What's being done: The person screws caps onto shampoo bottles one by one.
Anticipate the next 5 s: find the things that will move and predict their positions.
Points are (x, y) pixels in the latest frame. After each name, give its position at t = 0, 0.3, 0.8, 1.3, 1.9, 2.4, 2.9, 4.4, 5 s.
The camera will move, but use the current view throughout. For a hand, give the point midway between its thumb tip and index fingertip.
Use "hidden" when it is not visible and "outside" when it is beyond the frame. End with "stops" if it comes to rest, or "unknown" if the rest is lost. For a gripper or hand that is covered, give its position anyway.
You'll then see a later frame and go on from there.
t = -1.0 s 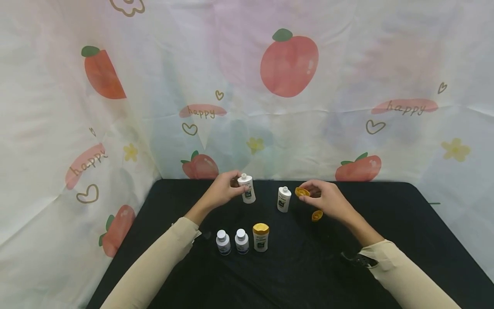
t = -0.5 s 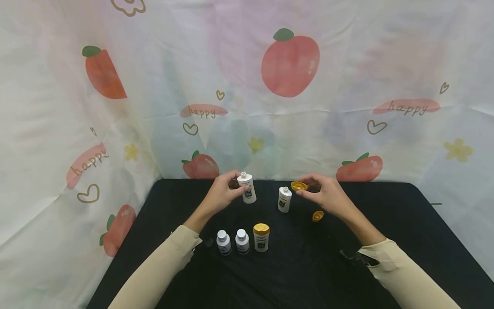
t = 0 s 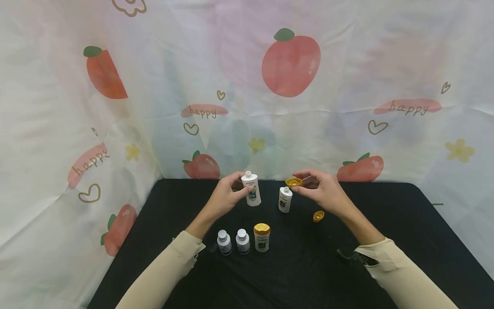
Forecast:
white shampoo bottle: (252, 190) (257, 192) (260, 192) (263, 193) (269, 196) stops
gold bottle cap: (293, 182) (292, 180) (290, 178) (287, 175) (285, 174) (282, 172) (280, 170) (272, 176) (272, 177)
left hand: (262, 183) (266, 185) (269, 185) (274, 185) (278, 187) stops
right hand: (302, 183) (300, 181) (298, 177) (295, 175) (294, 176) (291, 174) (288, 172) (283, 176) (285, 178)

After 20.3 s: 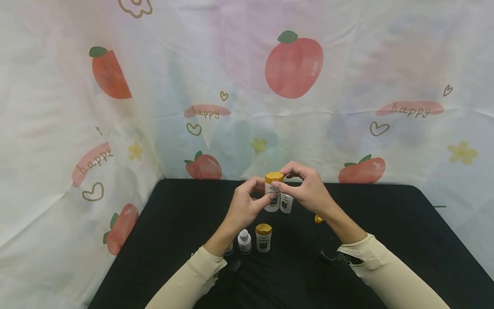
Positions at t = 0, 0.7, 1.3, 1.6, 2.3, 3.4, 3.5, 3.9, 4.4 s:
white shampoo bottle: (272, 195) (274, 196) (274, 196) (274, 197) (276, 198) (285, 210) (285, 212) (287, 219) (287, 225)
gold bottle cap: (274, 177) (275, 178) (275, 177) (276, 178) (277, 180) (286, 194) (287, 197) (287, 202) (288, 210)
left hand: (281, 191) (283, 192) (283, 191) (282, 192) (284, 192) (293, 204) (293, 206) (295, 212) (295, 219)
right hand: (284, 182) (283, 180) (283, 180) (283, 180) (285, 183) (294, 196) (295, 198) (296, 203) (296, 210)

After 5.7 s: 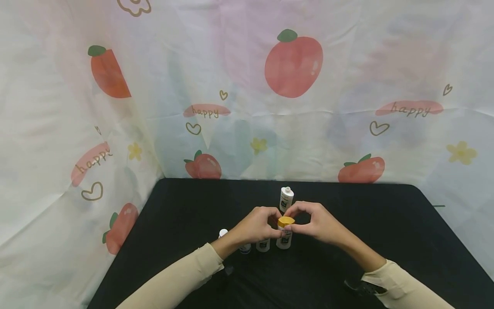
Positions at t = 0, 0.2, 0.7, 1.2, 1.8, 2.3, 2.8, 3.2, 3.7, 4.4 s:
left hand: (292, 230) (292, 230) (291, 233) (292, 234) (294, 229) (285, 206) (287, 195) (290, 190) (294, 193) (294, 197)
right hand: (294, 222) (294, 223) (293, 226) (293, 226) (299, 221) (309, 209) (316, 207) (321, 209) (324, 211) (324, 212)

